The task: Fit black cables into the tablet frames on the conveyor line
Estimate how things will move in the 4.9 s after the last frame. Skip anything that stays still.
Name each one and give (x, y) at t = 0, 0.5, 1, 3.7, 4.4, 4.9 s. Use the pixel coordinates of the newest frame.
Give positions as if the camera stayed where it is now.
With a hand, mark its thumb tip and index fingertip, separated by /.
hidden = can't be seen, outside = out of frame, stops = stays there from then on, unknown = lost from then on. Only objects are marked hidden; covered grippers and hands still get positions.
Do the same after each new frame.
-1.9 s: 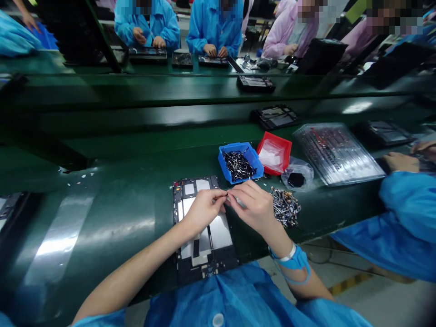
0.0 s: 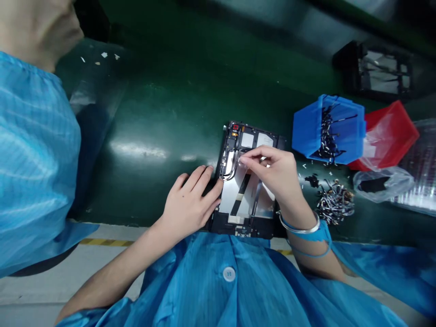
open black tablet frame: (248, 181) (248, 181) (248, 181) outside outside outside
thin black flex cable: hidden hidden hidden hidden (290, 196) (284, 189)
left hand: (219, 198)/(221, 180) (224, 204)/(227, 179) (225, 205)/(228, 180) (196, 50)/outside (267, 222)/(282, 206) (250, 189)/(272, 194)
right hand: (240, 158)/(239, 161) (247, 173)/(239, 173) (241, 150)/(239, 151) outside/(429, 212) (318, 182)/(310, 180) (320, 193)/(312, 190)

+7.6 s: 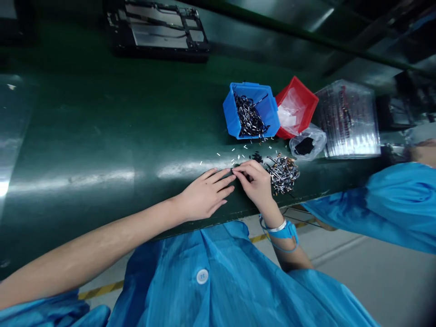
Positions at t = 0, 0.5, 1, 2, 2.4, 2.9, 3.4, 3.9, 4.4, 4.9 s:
open black tablet frame: (158, 30) (158, 30) (158, 30) (158, 30) (158, 30) outside outside (175, 179) stops
thin black flex cable: (233, 170) (238, 174) (225, 164) (221, 160) (223, 157) (246, 141) (240, 139) (233, 151) (163, 164) (161, 165)
left hand: (227, 200)/(234, 188) (223, 178)/(225, 186) (222, 170)/(228, 173) (223, 165)/(223, 166) (227, 161)/(224, 168) outside outside/(80, 15) (193, 238)/(195, 222) (146, 229)/(157, 216) (151, 206)/(155, 185)
right hand: (237, 170)/(232, 171) (247, 163)/(241, 165) (229, 167)/(223, 169) (240, 151)/(232, 153) (245, 147)/(234, 136) (249, 137)/(245, 130) (246, 138)/(238, 130) (232, 148)/(228, 145) (157, 173)/(151, 159) (155, 171)/(150, 160)

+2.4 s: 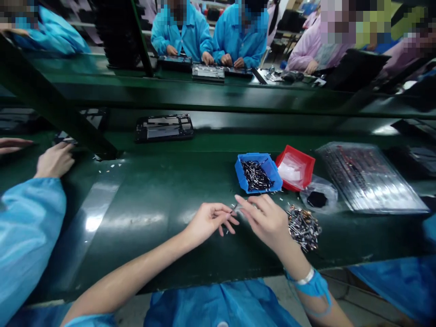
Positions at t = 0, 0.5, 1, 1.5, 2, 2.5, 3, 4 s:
open black tablet frame: (165, 127) (161, 123) (179, 125) (200, 226) stops
thin black flex cable: (235, 209) (252, 196) (248, 194) (241, 206) (189, 214) stops
left hand: (237, 214)/(236, 218) (153, 122)/(151, 127) (165, 132)/(163, 137) (212, 284)/(214, 271) (176, 268)/(184, 257) (180, 249)/(183, 230) (182, 247)/(185, 228) (191, 250)/(189, 225)
right hand: (251, 203)/(241, 195) (254, 194)/(248, 191) (252, 195)/(244, 190) (240, 203)/(237, 201) (187, 220)/(184, 208) (186, 218)/(182, 209) (187, 209)/(190, 210) (191, 209)/(191, 210)

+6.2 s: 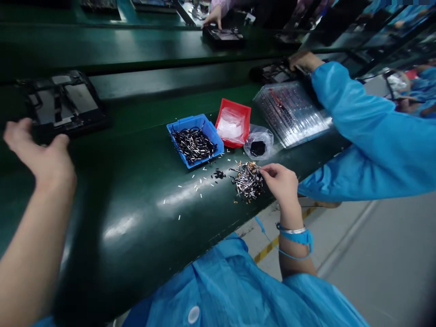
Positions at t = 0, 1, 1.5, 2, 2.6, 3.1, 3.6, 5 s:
small bunch of flex cables: hidden hidden hidden (260, 166) (283, 163) (272, 163) (264, 164) hidden
left hand: (76, 135)/(37, 118) (243, 215)/(248, 201) (247, 206)/(250, 187) (248, 207)/(252, 190) (247, 207)/(251, 191) (269, 211)/(273, 191) (269, 214)/(272, 192) (270, 210)/(273, 190)
right hand: (261, 169)/(259, 170) (260, 169)/(259, 169) (257, 169)/(262, 170) (259, 167)/(264, 169) (286, 152)/(293, 154) (271, 158)/(277, 158) (271, 156)/(280, 154) unknown

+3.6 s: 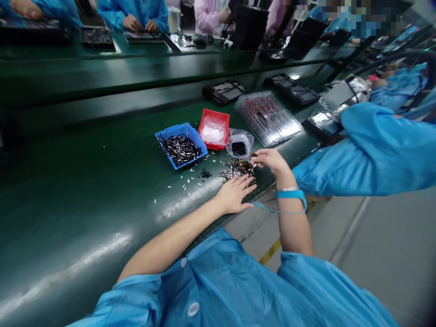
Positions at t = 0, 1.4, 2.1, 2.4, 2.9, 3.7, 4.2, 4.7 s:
small bunch of flex cables: (247, 163) hidden (175, 212) (167, 210) (167, 211) (178, 213) stops
left hand: (254, 207)/(256, 187) (254, 202)/(256, 185) (184, 250)/(187, 222) (171, 246)/(176, 219) (160, 244)/(162, 218) (192, 236)/(184, 212) (183, 236)/(178, 215) (182, 234)/(178, 215)

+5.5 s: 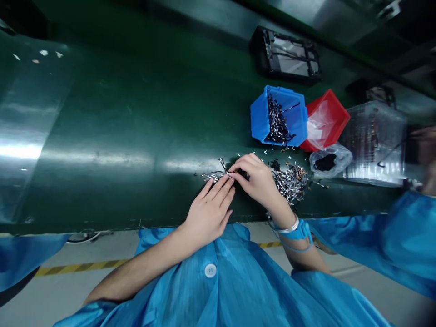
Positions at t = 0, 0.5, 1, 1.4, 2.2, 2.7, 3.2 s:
small bunch of flex cables: (215, 175) (215, 175) (215, 175) (215, 175) (215, 175) (215, 175) (233, 174)
thin black flex cable: (230, 173) (264, 178) (277, 155) (283, 149) (267, 151) (263, 112) (263, 91)
left hand: (232, 209)/(236, 188) (234, 208)/(240, 198) (267, 163)/(262, 170) (280, 154)/(275, 155) (269, 152)/(272, 155) (260, 124)/(257, 125) (268, 105)/(257, 106)
right hand: (231, 170)/(229, 174) (263, 170)/(263, 172) (293, 151)/(287, 152) (311, 140)/(301, 142) (274, 151)/(267, 146) (311, 148)/(321, 133) (239, 205)/(239, 181)

